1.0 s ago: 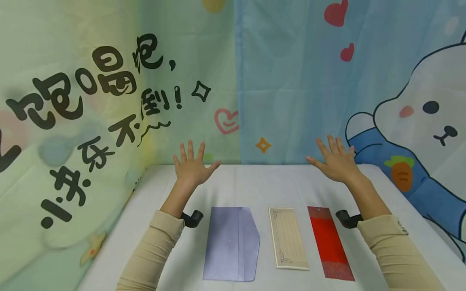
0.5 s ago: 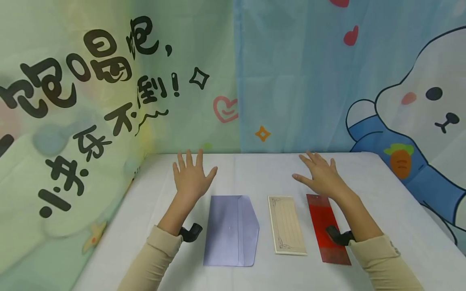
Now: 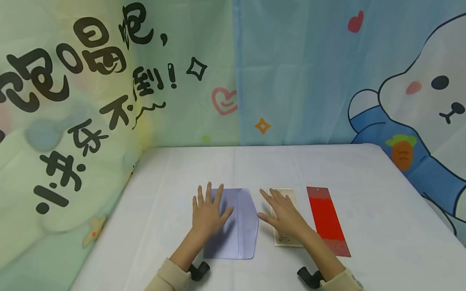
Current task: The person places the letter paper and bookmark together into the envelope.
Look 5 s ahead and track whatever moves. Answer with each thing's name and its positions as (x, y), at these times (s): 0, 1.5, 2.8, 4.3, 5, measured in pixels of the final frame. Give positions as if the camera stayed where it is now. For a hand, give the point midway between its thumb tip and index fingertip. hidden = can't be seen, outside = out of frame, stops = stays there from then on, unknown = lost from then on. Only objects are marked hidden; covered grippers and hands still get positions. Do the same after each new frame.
left hand: (237, 193) (244, 208) (244, 202) (241, 205) (241, 205)
right hand: (269, 201) (256, 219) (255, 210) (286, 205) (286, 205)

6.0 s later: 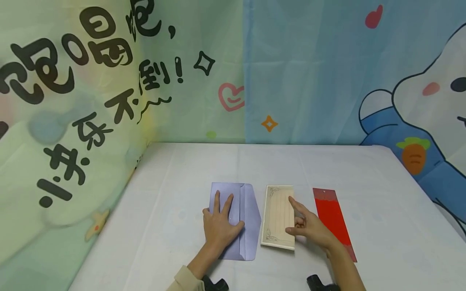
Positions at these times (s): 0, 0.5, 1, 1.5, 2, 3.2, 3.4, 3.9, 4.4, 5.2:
cream letter paper: (279, 217) (258, 220) (248, 221) (244, 221) (244, 221) hidden hidden hidden hidden hidden
right hand: (292, 210) (273, 214) (263, 217) (254, 217) (261, 218) (250, 218) (250, 219) (254, 217) (326, 207) (331, 209)

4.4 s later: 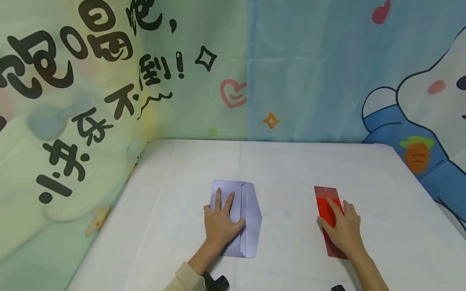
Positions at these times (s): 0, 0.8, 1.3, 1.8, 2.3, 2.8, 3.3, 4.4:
red bookmark: (334, 221) (334, 220) (334, 225) (316, 219) (264, 212) (255, 221) (249, 220) (244, 220)
right hand: (328, 205) (333, 208) (335, 212) (330, 206) (282, 203) (270, 213) (261, 212) (257, 216)

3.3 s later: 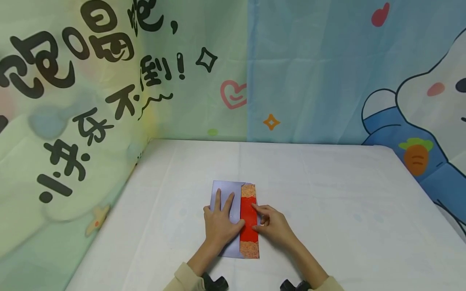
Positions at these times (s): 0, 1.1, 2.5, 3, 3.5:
right hand: (261, 213) (257, 217) (251, 218) unknown

